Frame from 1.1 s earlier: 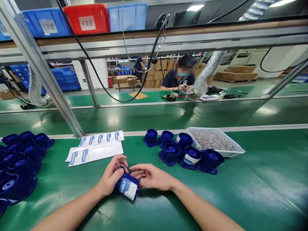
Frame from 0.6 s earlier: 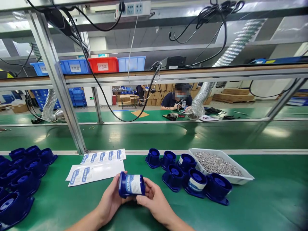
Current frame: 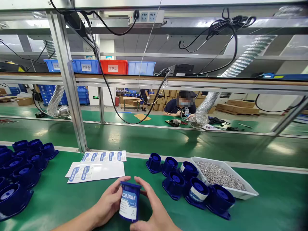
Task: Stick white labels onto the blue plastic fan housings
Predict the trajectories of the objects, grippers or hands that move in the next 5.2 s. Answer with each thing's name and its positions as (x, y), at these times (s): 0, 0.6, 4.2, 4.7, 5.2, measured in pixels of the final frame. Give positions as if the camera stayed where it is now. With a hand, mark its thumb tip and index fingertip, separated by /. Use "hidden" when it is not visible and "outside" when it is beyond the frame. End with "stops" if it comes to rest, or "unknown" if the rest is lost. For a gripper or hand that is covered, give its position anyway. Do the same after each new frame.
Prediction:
blue plastic fan housing: (129, 201) (126, 209) hidden hidden (155, 176)
blue plastic fan housing: (25, 175) (25, 175) (29, 165) (106, 162) (130, 199)
white and blue label: (87, 173) (87, 173) hidden hidden (130, 167)
left hand: (122, 187)/(128, 178) (130, 209)/(129, 193) (44, 172)/(48, 158) (102, 169)/(102, 155) (127, 205)/(128, 179)
right hand: (134, 228)/(137, 179) (128, 228)/(131, 191) unknown

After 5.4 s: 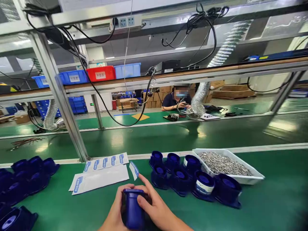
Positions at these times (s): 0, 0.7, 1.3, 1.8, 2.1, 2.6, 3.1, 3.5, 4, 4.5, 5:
blue plastic fan housing: (134, 208) (135, 212) (132, 205) (125, 201) (125, 200) (127, 203) stops
white and blue label: (134, 170) (139, 166) (133, 172) (140, 188) (141, 195) (138, 208) stops
left hand: outside/(132, 190) outside/(132, 194) (136, 218)/(130, 189) (130, 214)/(125, 184) (126, 212)/(125, 183) (130, 217)/(128, 186) stops
right hand: (139, 199)/(138, 176) (139, 199)/(143, 172) outside/(137, 180) (145, 188)/(148, 188) (142, 188)/(148, 196) (139, 202)/(144, 210) stops

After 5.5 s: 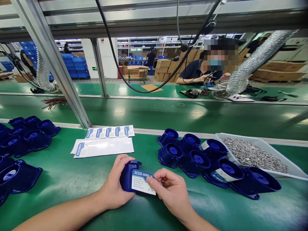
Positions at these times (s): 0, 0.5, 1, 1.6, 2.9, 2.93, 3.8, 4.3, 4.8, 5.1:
left hand: (132, 188)/(136, 161) (133, 187)/(136, 161) (133, 187)/(136, 161) (133, 187)/(136, 161) (134, 187)/(136, 161) (134, 187)/(136, 161) (134, 186)/(136, 162) (139, 189)/(133, 161) (142, 193)/(134, 163) (142, 195)/(134, 163)

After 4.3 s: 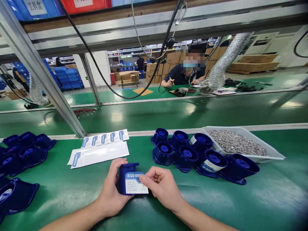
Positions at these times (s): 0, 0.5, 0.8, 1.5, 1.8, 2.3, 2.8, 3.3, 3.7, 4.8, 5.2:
blue plastic fan housing: (129, 179) (130, 180) (130, 181) (131, 182) (133, 187) (135, 186) (135, 189) (136, 186) (133, 168) (130, 178) (130, 180)
white and blue label: (137, 183) (136, 185) (136, 185) (136, 185) (139, 191) (140, 189) (140, 193) (141, 189) (139, 166) (133, 176) (133, 179)
left hand: (135, 191)/(127, 164) (137, 194)/(127, 165) (137, 196)/(127, 166) (135, 192)/(128, 166) (137, 194)/(139, 173) (133, 197)/(138, 174) (136, 196)/(140, 177) (137, 195)/(138, 173) (131, 182)/(123, 158) (128, 189)/(127, 168) (128, 189)/(128, 171)
right hand: (139, 176)/(146, 184) (139, 176)/(147, 186) (140, 175)/(149, 186) (140, 174)/(142, 159) (134, 184)/(134, 166) (133, 205)/(135, 168) (134, 191)/(136, 176) (134, 195)/(136, 170) (131, 204)/(144, 152) (134, 196)/(131, 168) (134, 198)/(130, 169)

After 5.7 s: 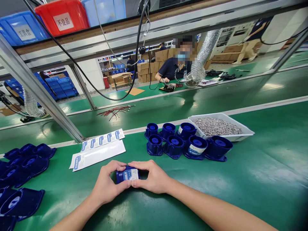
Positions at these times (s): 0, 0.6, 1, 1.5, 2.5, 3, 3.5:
blue plastic fan housing: (127, 176) (127, 176) (127, 177) (128, 178) (131, 180) (134, 185) (129, 188)
white and blue label: (130, 175) (131, 177) (131, 178) (131, 181) (134, 183) (136, 190) (130, 191)
left hand: (130, 181)/(124, 172) (130, 181)/(124, 169) (130, 177)/(124, 169) (131, 169)/(128, 169) (122, 177)/(125, 159) (124, 172)/(128, 157) (119, 168)/(121, 151)
right hand: (131, 187)/(126, 165) (131, 188)/(127, 167) (131, 185)/(128, 169) (130, 173)/(130, 170) (124, 198)/(127, 178) (128, 182)/(130, 177) (150, 217)/(125, 167)

